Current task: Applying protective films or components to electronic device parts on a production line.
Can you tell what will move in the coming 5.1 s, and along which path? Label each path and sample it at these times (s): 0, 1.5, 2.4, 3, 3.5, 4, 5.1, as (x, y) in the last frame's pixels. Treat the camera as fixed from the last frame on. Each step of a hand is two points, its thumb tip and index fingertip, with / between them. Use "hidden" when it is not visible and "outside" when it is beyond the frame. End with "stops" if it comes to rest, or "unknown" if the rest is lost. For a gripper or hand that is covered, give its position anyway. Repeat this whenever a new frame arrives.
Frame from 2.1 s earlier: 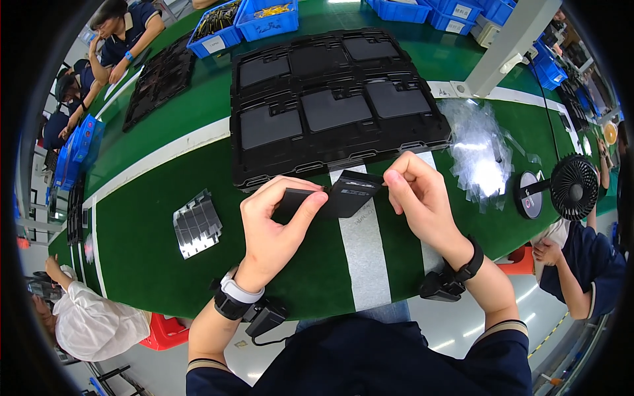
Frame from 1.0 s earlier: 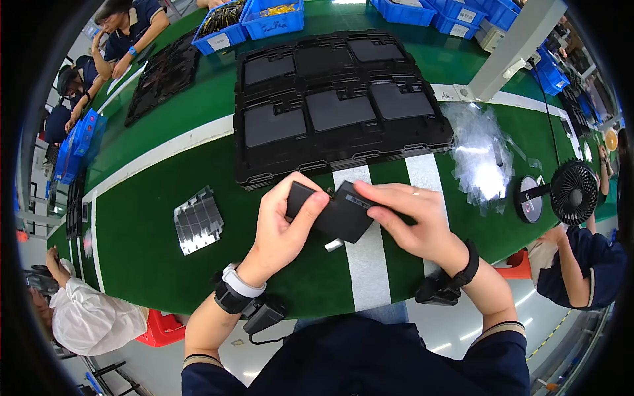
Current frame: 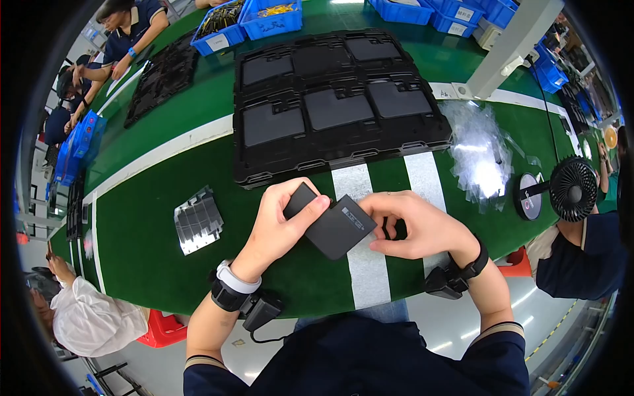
black L-shaped battery: (331, 224) (336, 119) (319, 52) stops
clear film sheet with black adhesive strips: (198, 220) (198, 220) (198, 220) (198, 220) (198, 220) (205, 218) (326, 216)
left hand: (329, 198)/(323, 210) (335, 194)/(336, 169) (321, 172)/(319, 194) (326, 177)/(319, 199) (320, 199)/(320, 199) (212, 211)/(203, 195) (328, 199)/(336, 183)
right hand: (370, 237)/(364, 228) (371, 113)/(371, 101) (332, 190)/(361, 178) (443, 118)/(459, 124) (401, 114)/(411, 116) (394, 123)/(405, 125) (345, 181)/(341, 177)

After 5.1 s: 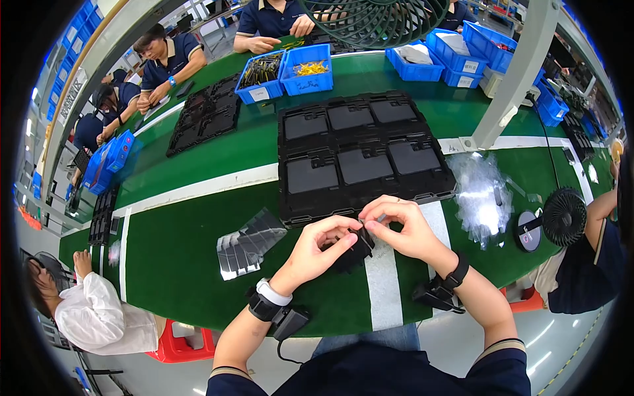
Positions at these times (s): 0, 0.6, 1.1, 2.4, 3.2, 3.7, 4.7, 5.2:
black L-shaped battery: (305, 124) (305, 124) (305, 124) (353, 229) (357, 227) (375, 248) (405, 281) (399, 278)
clear film sheet with black adhesive strips: (353, 251) (363, 267) (361, 271) (354, 270) (354, 270) (354, 270) (361, 280) (360, 279)
left hand: (354, 239)/(360, 227) (368, 252)/(365, 238) (366, 264)/(367, 254) (344, 226)/(342, 219) (345, 226)/(343, 220) (354, 239)/(364, 241) (369, 287)/(369, 271) unknown
right hand: (368, 225)/(365, 221) (456, 157)/(458, 143) (317, 134)/(325, 116) (367, 224)/(368, 213) (364, 229)/(362, 209) (380, 236)/(368, 218) (416, 317)/(400, 283) (412, 320)/(397, 285)

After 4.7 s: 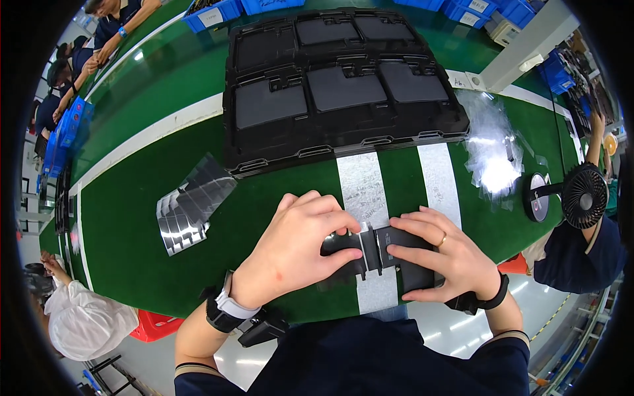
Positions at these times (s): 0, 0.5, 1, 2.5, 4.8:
black L-shaped battery: (408, 257) (403, 257) (403, 258) (337, 200) (334, 179)
clear film sheet with black adhesive strips: (345, 254) (344, 254) (343, 254) (326, 116) (346, 112)
right hand: (411, 292)/(394, 251) (408, 296)/(390, 253) (408, 295)/(389, 250) (365, 163)/(364, 169) (349, 188)/(362, 182)

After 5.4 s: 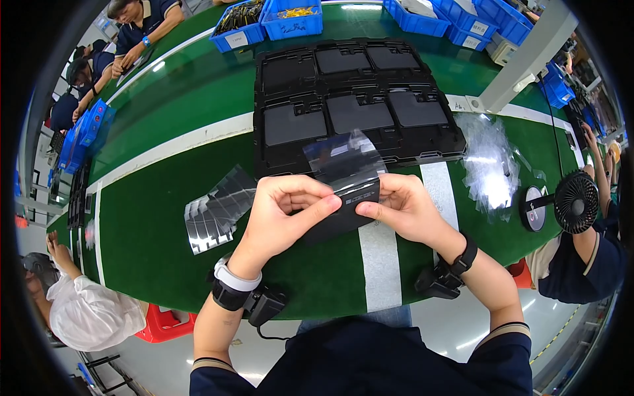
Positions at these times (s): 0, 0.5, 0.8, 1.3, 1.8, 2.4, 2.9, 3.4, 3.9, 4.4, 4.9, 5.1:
black L-shaped battery: (342, 210) (351, 190) (337, 188) (341, 197) (339, 199) (337, 206) (345, 231) (354, 193) (358, 209) (350, 162) (293, 69) (290, 67)
clear film sheet with black adhesive strips: (345, 160) (367, 132) (374, 127) (363, 145) (363, 145) (363, 145) (363, 145) (363, 145) (363, 145) (363, 145) hidden hidden
left hand: (333, 203)/(330, 199) (341, 194)/(340, 180) (330, 185)/(329, 181) (329, 186)/(327, 186) (329, 190)/(326, 190) (335, 199)/(328, 199) (334, 202)/(336, 213) (342, 199)/(350, 185) (344, 211)/(353, 200) (345, 191)/(347, 169) (358, 208)/(361, 198) (358, 208)/(361, 200)
right hand: (357, 211)/(349, 197) (364, 190)/(357, 172) (391, 167)/(394, 179) (373, 190)/(363, 162) (374, 197)/(367, 172) (364, 194)/(373, 200) (369, 217)/(357, 207) (369, 189)/(370, 157) (380, 175)/(377, 156) (373, 185)/(372, 178) (311, 64)/(322, 60) (303, 93)/(314, 81)

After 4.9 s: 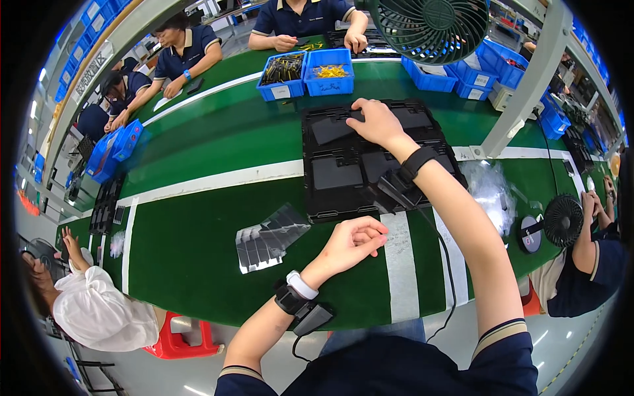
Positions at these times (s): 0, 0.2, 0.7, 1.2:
left hand: (384, 241)/(385, 234) (383, 241)/(385, 235) (385, 243)/(386, 238) (396, 252)/(389, 244)
right hand: (346, 122)/(354, 119) (339, 147)/(346, 136) (353, 155)/(353, 130) (386, 222)/(386, 202)

